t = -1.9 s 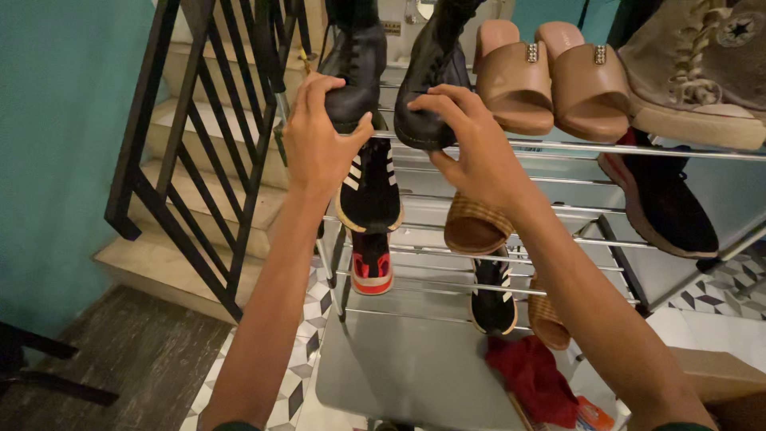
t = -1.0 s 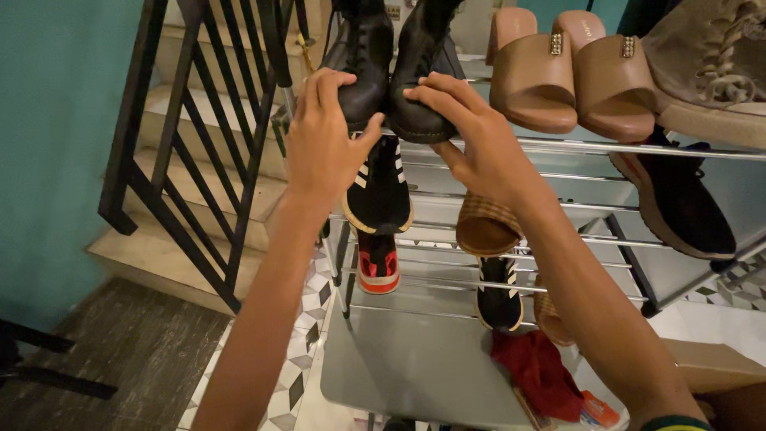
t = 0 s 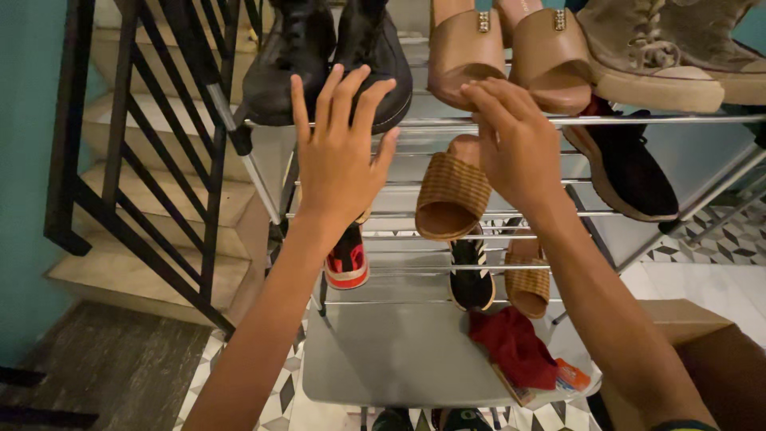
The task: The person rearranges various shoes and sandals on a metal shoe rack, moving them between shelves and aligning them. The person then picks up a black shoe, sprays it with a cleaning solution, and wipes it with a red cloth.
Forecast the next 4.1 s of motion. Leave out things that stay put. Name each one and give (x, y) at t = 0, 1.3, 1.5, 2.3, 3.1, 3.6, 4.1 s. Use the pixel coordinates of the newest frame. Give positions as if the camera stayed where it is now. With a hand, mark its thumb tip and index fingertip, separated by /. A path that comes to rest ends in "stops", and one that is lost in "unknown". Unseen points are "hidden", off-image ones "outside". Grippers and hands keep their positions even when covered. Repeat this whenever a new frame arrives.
tan leather slide sandal: (549, 54) (541, 54) (536, 57) (531, 60) stops
beige canvas high-top sneaker: (644, 57) (644, 57) (644, 57) (629, 61) (615, 63) stops
beige canvas high-top sneaker: (720, 50) (720, 50) (720, 50) (720, 50) (720, 50) (734, 59) (726, 60)
left hand: (394, 131)/(387, 84) (445, 128)/(483, 87) (455, 122)/(480, 89) (476, 125)/(480, 94) (484, 125)/(480, 95) (477, 124)/(480, 96) (476, 123)/(478, 95)
right hand: (481, 114)/(469, 87) (536, 121)/(539, 88) (531, 125)/(538, 89) (628, 127)/(642, 89) (731, 120)/outside (731, 118)/(749, 78) (717, 118)/(738, 76)

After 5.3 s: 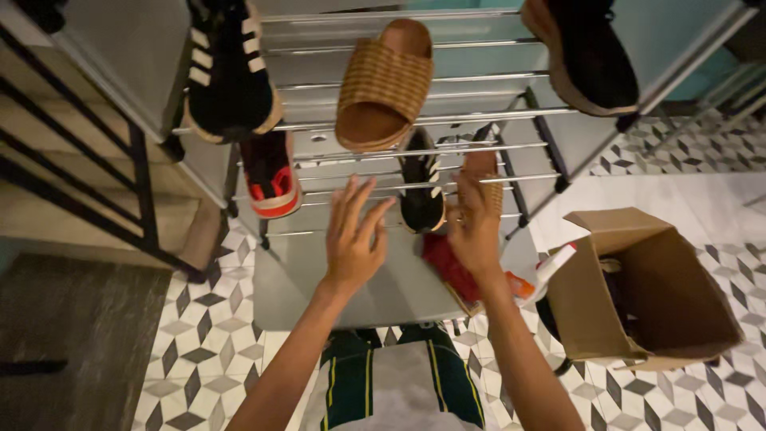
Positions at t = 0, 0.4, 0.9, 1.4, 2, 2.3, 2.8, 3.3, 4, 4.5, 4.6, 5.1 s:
black and red running shoe: (270, 174) (270, 174) (246, 186) (261, 186) (308, 202) (355, 206) (435, 252) (497, 222) (521, 172) (524, 84) (527, 81) (524, 63)
left hand: (379, 222)/(391, 198) (282, 223)/(263, 189) (273, 195)/(245, 165) (305, 183)/(286, 178) (370, 181)/(349, 177) (401, 180)/(379, 175) (415, 200)/(404, 183) (437, 284)/(432, 217) (505, 248)/(468, 178) (524, 155)/(472, 103) (529, 138)/(476, 91) (535, 106)/(488, 66)
right hand: (452, 206)/(455, 178) (343, 222)/(340, 187) (311, 234)/(308, 196) (321, 249)/(330, 201) (338, 246)/(399, 191) (359, 247)/(415, 194) (477, 250)/(477, 211) (576, 181)/(548, 138) (561, 162)/(529, 148) (550, 176)/(533, 153) (547, 160)/(532, 150) (547, 133)/(532, 133)

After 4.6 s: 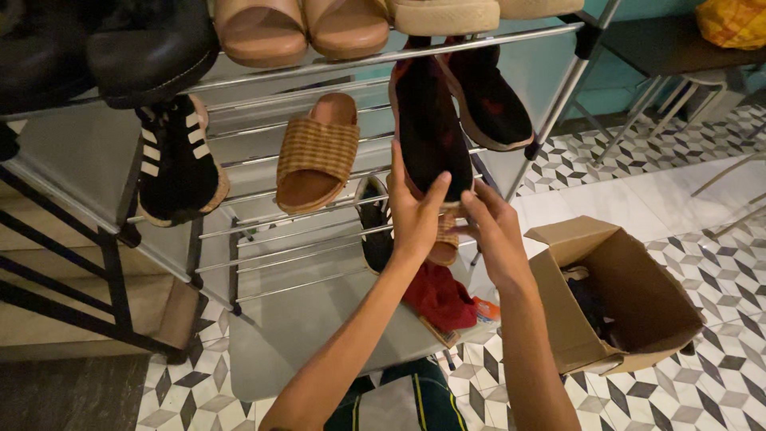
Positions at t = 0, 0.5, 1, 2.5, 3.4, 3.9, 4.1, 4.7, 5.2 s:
black and red running shoe: (430, 129) (430, 113) (435, 114) (426, 111) stops
woven checkered slide sandal: (317, 153) (317, 153) (317, 153) (317, 153) (304, 152) (335, 141) (349, 133) (359, 122) (358, 123)
left hand: (446, 176)/(395, 140) (450, 146)/(406, 116) (452, 168)/(403, 125) (422, 186)/(403, 140) (295, 211)/(273, 184) (338, 198)/(316, 176) (357, 190)/(335, 168) (375, 179)/(353, 159) (376, 182)/(350, 153)
right hand: (465, 194)/(455, 184) (466, 168)/(456, 168) (472, 162)/(469, 168) (425, 188)/(412, 182) (307, 226)/(302, 192) (346, 199)/(343, 177) (362, 195)/(359, 170) (377, 188)/(372, 161) (388, 199)/(382, 165)

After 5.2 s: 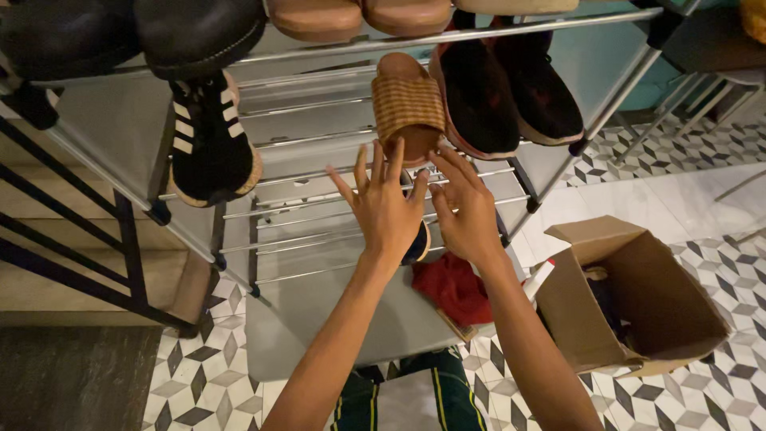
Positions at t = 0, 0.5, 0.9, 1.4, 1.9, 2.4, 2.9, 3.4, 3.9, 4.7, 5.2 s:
woven checkered slide sandal: (466, 217) (466, 217) (466, 217) (472, 217) (471, 233) (498, 261) (523, 267) (476, 232) (368, 172) (334, 134) (334, 132)
left hand: (424, 172)/(400, 140) (475, 258)/(474, 226) (473, 270)/(471, 246) (470, 278)/(473, 254) (467, 285)/(477, 260) (473, 310)/(486, 288) (483, 327)/(505, 311) (447, 314)/(462, 297) (363, 260)/(376, 234) (335, 196)/(337, 162) (357, 202)/(340, 167)
right hand: (438, 191)/(434, 155) (481, 241)/(482, 222) (479, 251)/(494, 240) (481, 253)/(484, 242) (487, 273)/(488, 266) (494, 318)/(507, 310) (511, 347)/(531, 331) (479, 331)/(506, 312) (405, 267)/(426, 238) (367, 188)/(376, 177) (371, 191)/(380, 179)

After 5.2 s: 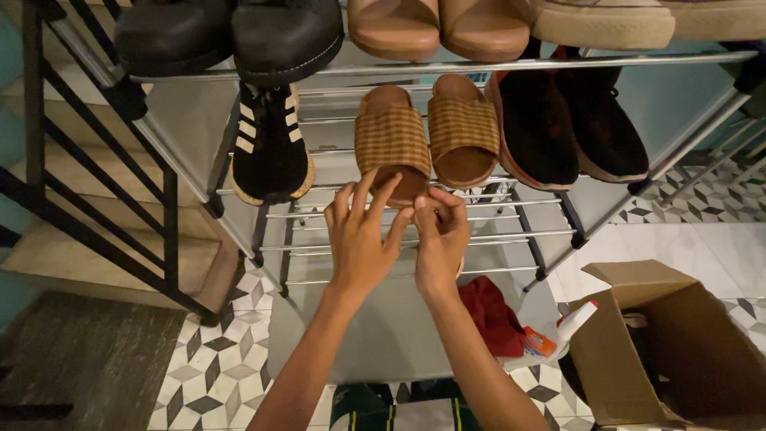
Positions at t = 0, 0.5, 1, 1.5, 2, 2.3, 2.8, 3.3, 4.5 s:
woven checkered slide sandal: (391, 141) (400, 133) (404, 129) (410, 133) stops
black sneaker with white stripes: (442, 229) (442, 229) (442, 229) (442, 229) (442, 229) (444, 228) (453, 254) (493, 288) (458, 263)
left hand: (408, 212)/(396, 176) (409, 197)/(395, 165) (417, 200)/(400, 160) (444, 269)/(447, 239) (443, 298)/(453, 268) (443, 301)/(453, 271) (441, 313)/(455, 295) (447, 334)/(468, 329) (416, 361)/(442, 365)
right hand: (422, 203)/(431, 192) (421, 207)/(427, 196) (451, 219)/(452, 213) (476, 254)/(477, 248) (460, 268)/(455, 273) (458, 266)/(453, 269) (461, 301)/(454, 300) (478, 345)/(480, 339) (458, 376)/(477, 336)

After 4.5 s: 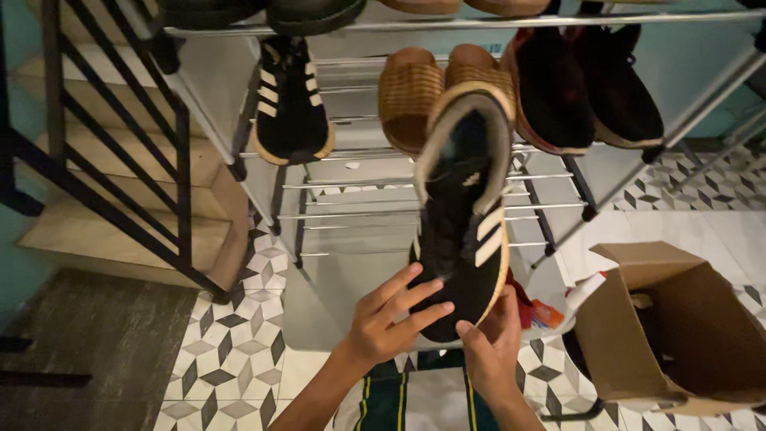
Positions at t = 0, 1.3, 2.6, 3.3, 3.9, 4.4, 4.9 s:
woven checkered slide sandal: (408, 96) (408, 96) (408, 96) (408, 96) (408, 96) (416, 99) (423, 89)
black sneaker with white stripes: (462, 215) (352, 142) (340, 118) (338, 97) (343, 98) (343, 97) (348, 103)
black sneaker with white stripes: (291, 102) (292, 104) (278, 110) (273, 106) stops
left hand: (423, 306)/(447, 305) (302, 168)/(313, 139) (292, 174)/(300, 144) (277, 175)/(288, 139) (319, 179)/(304, 126) (344, 156)/(343, 123) (329, 164)/(342, 136)
right hand: (462, 323)/(481, 288) (399, 224)/(403, 201) (379, 168)/(386, 165) (372, 131)/(377, 147) (392, 167)/(398, 149) (415, 158)/(403, 139) (434, 139)/(419, 117)

